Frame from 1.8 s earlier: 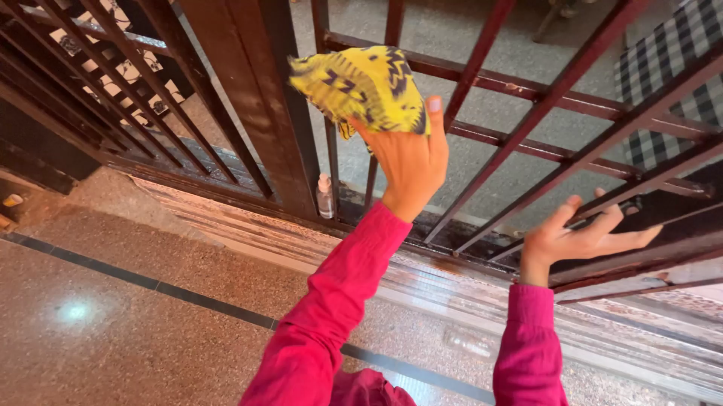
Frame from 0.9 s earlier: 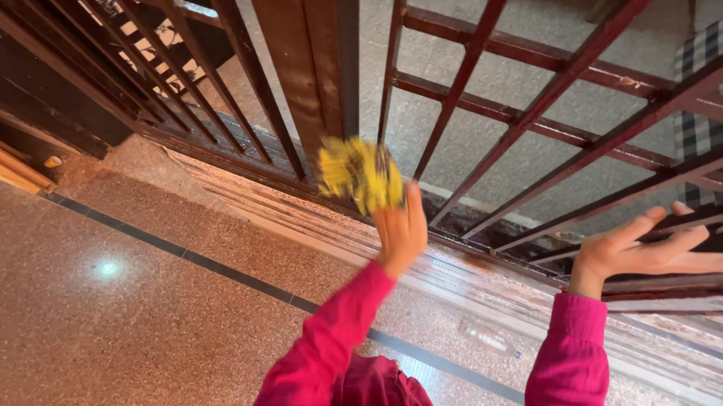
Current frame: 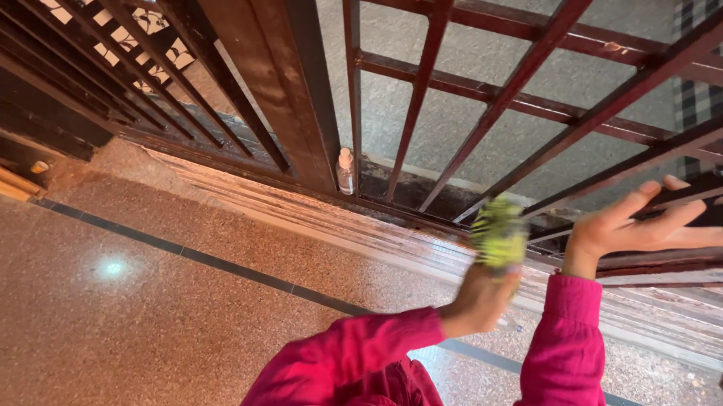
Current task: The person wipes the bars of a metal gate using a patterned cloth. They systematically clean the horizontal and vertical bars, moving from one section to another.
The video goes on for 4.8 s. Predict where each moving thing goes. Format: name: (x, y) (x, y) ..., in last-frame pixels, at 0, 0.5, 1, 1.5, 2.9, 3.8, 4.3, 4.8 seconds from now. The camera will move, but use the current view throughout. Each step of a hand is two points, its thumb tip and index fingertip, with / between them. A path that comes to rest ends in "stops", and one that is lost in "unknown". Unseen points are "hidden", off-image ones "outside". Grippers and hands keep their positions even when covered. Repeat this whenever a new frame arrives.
yellow and black patterned cloth: (498, 233) (382, 169) (476, 220) (356, 198) (361, 124) (369, 91) (657, 209) (368, 169)
left hand: (515, 264)/(519, 259) (447, 177)/(444, 184) (512, 256)/(499, 268) (395, 203)/(388, 214) (432, 128)/(371, 112) (453, 100)/(402, 79) (687, 248)/(663, 254) (438, 182)/(426, 159)
right hand: (664, 189)/(696, 185) (666, 186)/(691, 181) (659, 189)/(675, 190) (662, 187)/(668, 195) (658, 190)/(701, 186) (648, 191)/(671, 182) (648, 209)/(651, 212) (645, 186)/(646, 190)

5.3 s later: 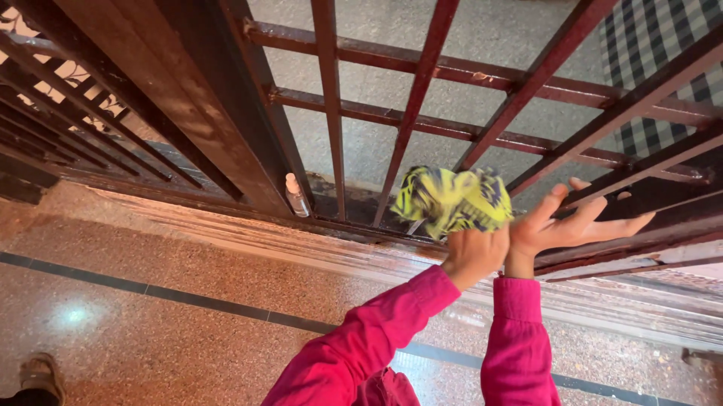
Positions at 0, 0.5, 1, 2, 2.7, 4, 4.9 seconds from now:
yellow and black patterned cloth: (454, 200) (467, 250) (336, 201) (401, 221) (459, 170) (433, 195) (420, 221)
left hand: (508, 221)/(507, 204) (476, 286)/(483, 281) (386, 205)/(369, 195) (387, 227)/(401, 213) (391, 160)/(431, 143) (423, 200)/(429, 211) (440, 196)/(442, 188)
right hand: (572, 185)/(581, 187) (573, 185)/(578, 186) (584, 193)/(603, 184) (577, 190)/(583, 188) (572, 192)/(604, 178) (489, 236)/(469, 216) (481, 213)/(473, 180)

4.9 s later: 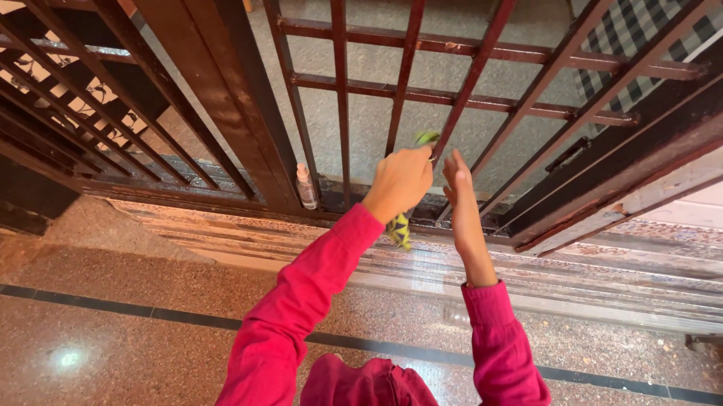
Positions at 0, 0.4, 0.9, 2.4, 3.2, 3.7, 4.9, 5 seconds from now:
yellow and black patterned cloth: (413, 186) (424, 177) (452, 149) (420, 194) (451, 149) (418, 212) (406, 208) (407, 208)
left hand: (428, 161)/(429, 157) (427, 170)/(431, 141) (399, 143)/(391, 130) (384, 190)/(381, 184) (381, 152)/(373, 152) (385, 207)/(380, 204) (368, 215)/(365, 213) (366, 217)/(363, 215)
right hand: (463, 172)/(455, 152) (442, 162)/(440, 152) (484, 142)/(490, 142) (411, 220)/(425, 227) (479, 160)/(478, 164) (410, 239)/(424, 244) (407, 226)/(416, 235) (410, 227)/(416, 236)

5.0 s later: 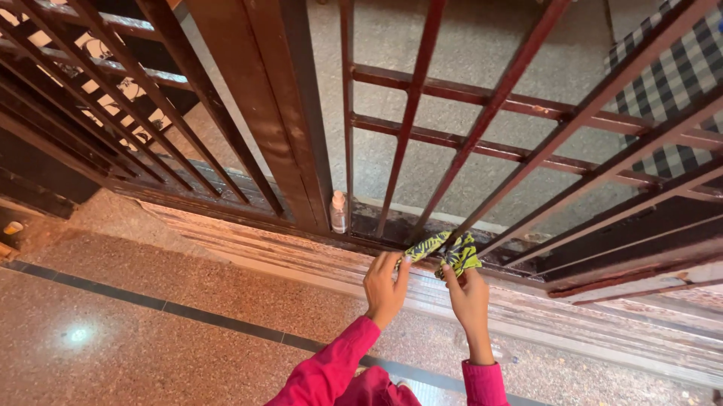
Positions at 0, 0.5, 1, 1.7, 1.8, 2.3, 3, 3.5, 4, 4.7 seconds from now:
yellow and black patterned cloth: (447, 250) (506, 200) (447, 261) (496, 226) (481, 238) (502, 230) (451, 254) (538, 293) (525, 239) (569, 245)
left hand: (406, 258)/(402, 255) (441, 189)/(436, 187) (429, 257)/(420, 251) (455, 227)/(445, 221) (449, 245)/(443, 238) (471, 244)/(470, 224) (438, 261)/(434, 251) (451, 280)/(445, 268) (495, 229)/(485, 211) (495, 237)/(491, 224)
right hand: (446, 268)/(451, 277) (528, 222)/(524, 218) (461, 283)/(469, 285) (504, 263)/(503, 254) (483, 273)/(488, 271) (494, 252)/(498, 241) (450, 260)/(452, 258) (585, 312)/(565, 302) (555, 242)/(538, 230) (609, 243)/(590, 222)

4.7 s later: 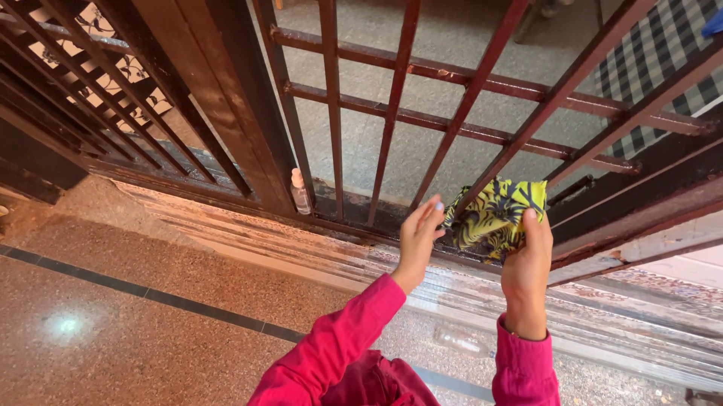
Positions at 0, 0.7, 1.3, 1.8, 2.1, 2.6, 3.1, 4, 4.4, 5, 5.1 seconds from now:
yellow and black patterned cloth: (497, 214) (489, 186) (446, 224) (487, 199) (492, 188) (438, 251) (495, 190) (480, 183) (478, 179) (475, 185) (489, 163)
left hand: (439, 209)/(440, 199) (421, 178)/(420, 175) (440, 242)/(430, 230) (446, 199)/(444, 184) (444, 190)/(447, 172) (410, 262)/(413, 253) (447, 193)/(447, 177) (453, 213)/(450, 196) (459, 198)/(456, 193) (461, 205)/(457, 197) (475, 188)/(471, 179)
right hand: (530, 211)/(518, 193) (532, 193)/(522, 197) (444, 246)/(454, 241) (487, 218)/(497, 203) (494, 207)/(506, 203) (429, 272)/(443, 273) (483, 213)/(499, 198) (469, 209)/(475, 204) (474, 196)/(480, 194) (478, 204)/(488, 196) (497, 181)/(509, 176)

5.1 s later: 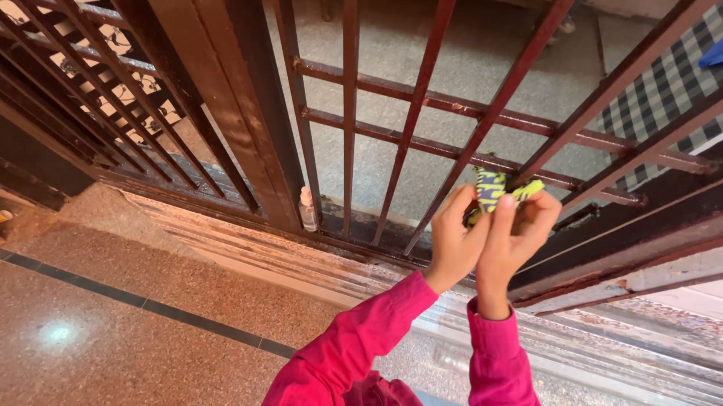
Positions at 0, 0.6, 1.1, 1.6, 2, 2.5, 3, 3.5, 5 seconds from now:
yellow and black patterned cloth: (498, 189) (445, 252) (446, 272) (452, 307) (502, 307) (540, 179) (495, 236) (524, 237) (565, 219)
left hand: (484, 213)/(480, 204) (433, 265)/(425, 263) (432, 256)/(431, 262) (442, 280)/(438, 280) (449, 294)/(448, 287) (471, 251)/(475, 239) (481, 255)/(502, 239) (512, 232)/(521, 199) (531, 191)/(521, 192)
right hand: (506, 207)/(518, 202) (454, 264)/(454, 264) (457, 286)/(466, 280) (450, 300)/(447, 296) (538, 304)/(516, 293) (545, 193)/(582, 168) (487, 252)/(500, 230) (517, 245)/(514, 221) (595, 200)/(592, 214)

